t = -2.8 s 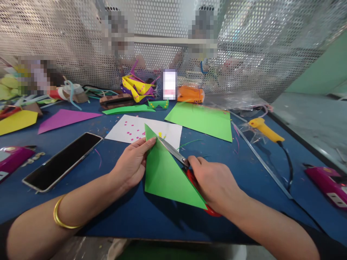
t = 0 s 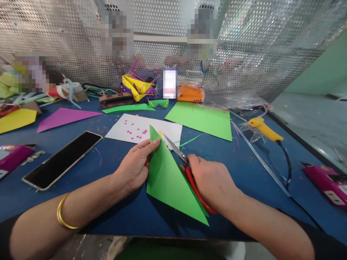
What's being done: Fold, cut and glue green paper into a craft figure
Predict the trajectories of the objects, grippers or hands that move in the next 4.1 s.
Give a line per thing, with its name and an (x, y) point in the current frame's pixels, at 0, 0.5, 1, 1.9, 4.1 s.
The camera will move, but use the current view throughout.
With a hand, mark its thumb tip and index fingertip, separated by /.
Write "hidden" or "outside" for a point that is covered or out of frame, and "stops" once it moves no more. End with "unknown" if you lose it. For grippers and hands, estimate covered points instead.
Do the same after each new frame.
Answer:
green folded paper triangle: (167, 181) (164, 176) (141, 171) (135, 149) (157, 166)
scissors with red and yellow handles: (185, 160) (208, 138) (218, 140) stops
thin green paper offcut strips: (189, 142) (189, 142) (189, 142) (170, 153) (204, 101)
left hand: (160, 142)/(162, 140) (158, 140)/(160, 140) (153, 137)/(155, 132) (133, 118)/(140, 114) (146, 133)/(149, 131)
right hand: (190, 166)/(192, 167) (203, 144)/(211, 141) (223, 142)/(221, 139) (185, 148)/(186, 149) (206, 98)/(207, 93)

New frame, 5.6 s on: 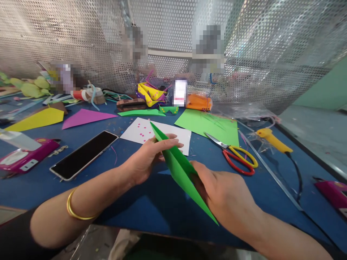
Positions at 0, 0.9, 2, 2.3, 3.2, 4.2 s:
green folded paper triangle: (182, 170) (174, 188) (198, 132) (173, 149) (195, 143) (188, 163)
left hand: (178, 139)/(178, 136) (180, 153)/(178, 161) (172, 132)/(180, 142) (171, 139)/(173, 141) (173, 142)/(173, 133) (191, 188)/(193, 187)
right hand: (197, 179)/(187, 168) (194, 167)/(193, 168) (212, 138)/(223, 143) (204, 146)/(205, 151) (204, 154)/(205, 155) (197, 187)/(196, 188)

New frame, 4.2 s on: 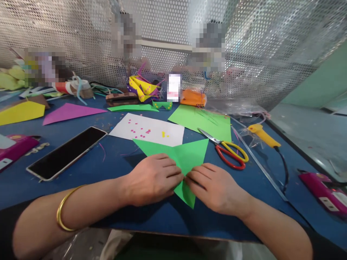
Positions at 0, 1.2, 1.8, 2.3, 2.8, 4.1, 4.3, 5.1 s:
left hand: (181, 184)/(184, 182) (173, 174)/(164, 182) (172, 177)/(161, 184) (173, 178)/(163, 182) (166, 191)/(183, 184) (172, 182)/(169, 183) (172, 181)/(169, 182) (172, 183)/(165, 187)
right hand: (189, 183)/(188, 183) (188, 174)/(199, 182) (186, 179)/(200, 185) (186, 181)/(201, 184) (199, 179)/(217, 183) (193, 183)/(199, 186) (194, 185)/(200, 188) (194, 187)/(201, 192)

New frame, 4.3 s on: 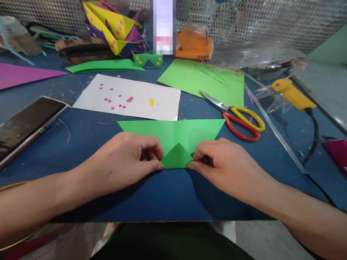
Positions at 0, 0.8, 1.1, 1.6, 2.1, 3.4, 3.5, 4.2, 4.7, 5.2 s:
green folded paper triangle: (175, 139) (175, 141) (174, 142) (175, 143) (176, 141) (177, 142) (176, 144) (172, 145) stops
left hand: (162, 164)/(159, 164) (162, 166)/(152, 172) (164, 164)/(157, 171) (163, 162)/(149, 168) (167, 167)/(172, 168) (163, 170)/(180, 156) (156, 158)/(172, 144) (168, 202)/(171, 170) (155, 202)/(163, 169) (164, 202)/(164, 170)
right hand: (191, 165)/(199, 168) (191, 167)/(200, 173) (191, 167)/(199, 174) (190, 164)/(202, 172) (191, 164)/(201, 169) (179, 207)/(175, 174) (179, 206)/(175, 174) (181, 202)/(180, 172) (196, 205)/(197, 175) (198, 177)/(190, 168)

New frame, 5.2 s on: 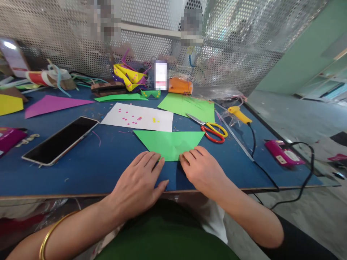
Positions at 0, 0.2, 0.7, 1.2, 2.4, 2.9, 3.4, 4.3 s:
green folded paper triangle: (170, 144) (168, 142) (163, 115) (162, 106) (166, 108) (166, 111) (170, 115) (175, 158)
left hand: (166, 177)/(166, 160) (160, 168)/(163, 159) (168, 122)/(169, 130) (165, 119)/(164, 126) (165, 118)/(170, 132) (163, 118)/(165, 130) (170, 127)/(168, 129) (160, 180)/(172, 179)
right hand: (187, 162)/(182, 160) (185, 159)/(184, 164) (183, 129)/(176, 127) (173, 122)/(172, 125) (177, 127)/(179, 118) (178, 127)/(175, 129) (180, 130)/(175, 131) (185, 174)/(180, 175)

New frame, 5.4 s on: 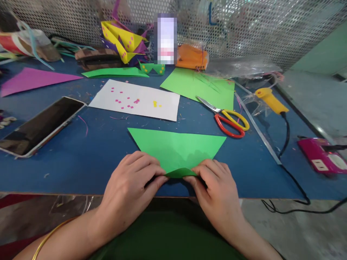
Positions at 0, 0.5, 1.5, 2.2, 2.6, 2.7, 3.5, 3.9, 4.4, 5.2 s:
left hand: (166, 174)/(165, 176) (165, 170)/(159, 175) (165, 168)/(155, 176) (176, 192)/(181, 181) (174, 191)/(180, 179) (173, 190)/(180, 179) (150, 193)/(164, 178) (163, 198)/(174, 180) (155, 195)/(167, 179) (161, 194)/(167, 177)
right hand: (188, 173)/(192, 179) (187, 171)/(197, 181) (186, 172)/(195, 175) (188, 169)/(193, 157) (198, 172)/(196, 157) (202, 172)/(199, 158) (186, 199)/(182, 180) (175, 201)/(174, 179) (201, 200)/(197, 180) (204, 186)/(199, 177)

